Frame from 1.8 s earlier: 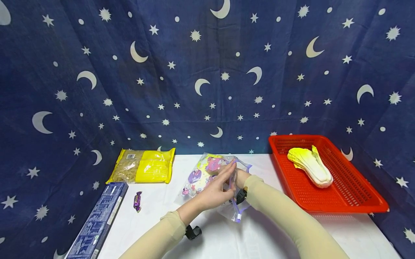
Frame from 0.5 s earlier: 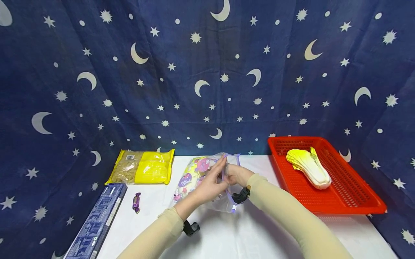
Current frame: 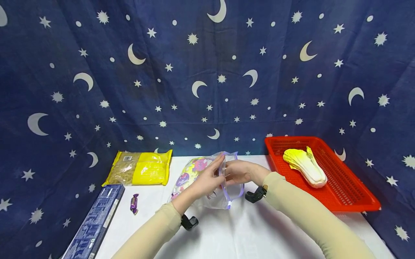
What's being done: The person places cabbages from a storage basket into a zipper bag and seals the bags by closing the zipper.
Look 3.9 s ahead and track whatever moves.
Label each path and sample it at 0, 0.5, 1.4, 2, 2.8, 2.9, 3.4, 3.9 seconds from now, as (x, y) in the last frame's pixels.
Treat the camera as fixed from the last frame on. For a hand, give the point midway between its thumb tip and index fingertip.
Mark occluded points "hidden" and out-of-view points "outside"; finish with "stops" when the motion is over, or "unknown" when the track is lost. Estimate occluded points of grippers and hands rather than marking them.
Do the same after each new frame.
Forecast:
right hand: (219, 175) (237, 166) (296, 150) (315, 152) (313, 160) (312, 160) (311, 162) (310, 167)

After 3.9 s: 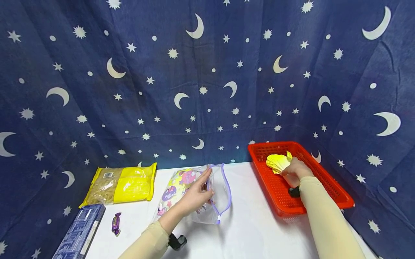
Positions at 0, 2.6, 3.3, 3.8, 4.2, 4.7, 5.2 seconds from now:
napa cabbage with yellow leaves: (283, 166) hidden (282, 151) (270, 149) (258, 151) (247, 158) (242, 164)

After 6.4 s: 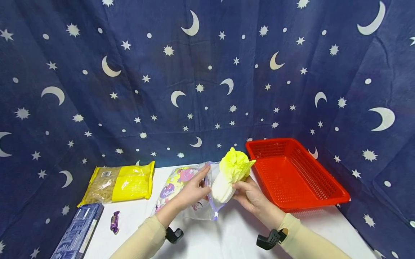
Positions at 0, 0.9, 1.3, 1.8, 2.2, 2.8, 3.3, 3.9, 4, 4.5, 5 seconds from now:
napa cabbage with yellow leaves: (230, 176) (224, 180) (223, 182) (222, 183) (221, 184) (219, 184) (218, 185) (216, 186) (216, 186) (215, 187) (213, 188)
right hand: (235, 177) (226, 183) (225, 185) (224, 187) (222, 188) (220, 187) (217, 189) (214, 186) (214, 185) (214, 185) (210, 190)

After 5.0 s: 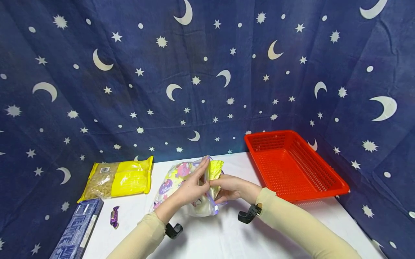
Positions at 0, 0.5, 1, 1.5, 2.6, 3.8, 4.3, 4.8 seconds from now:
left hand: (210, 172) (212, 173) (211, 173) (212, 174) (212, 176) (211, 176) (209, 180) (210, 206)
right hand: (208, 185) (207, 189) (209, 188) (220, 187) (233, 173) (223, 167) (220, 170) (221, 171)

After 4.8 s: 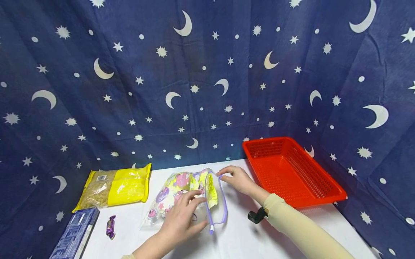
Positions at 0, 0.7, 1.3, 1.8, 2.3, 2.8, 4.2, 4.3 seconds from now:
clear printed zipper bag: (187, 199) (186, 195) (189, 180) (194, 177) stops
napa cabbage with yellow leaves: (201, 192) (201, 192) (186, 179) (190, 183) (192, 185) (190, 186) stops
pale napa cabbage: hidden hidden (184, 198) (197, 199) stops
left hand: (209, 213) (201, 225) (157, 183) (151, 162) (156, 160) stops
right hand: (219, 177) (221, 172) (226, 154) (231, 149) (232, 151) (229, 147) (160, 159) (159, 159)

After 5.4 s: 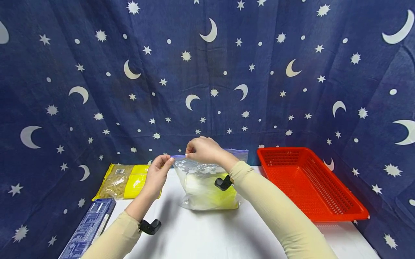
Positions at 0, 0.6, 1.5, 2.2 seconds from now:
right hand: (188, 158) (207, 155) (234, 153) (246, 151)

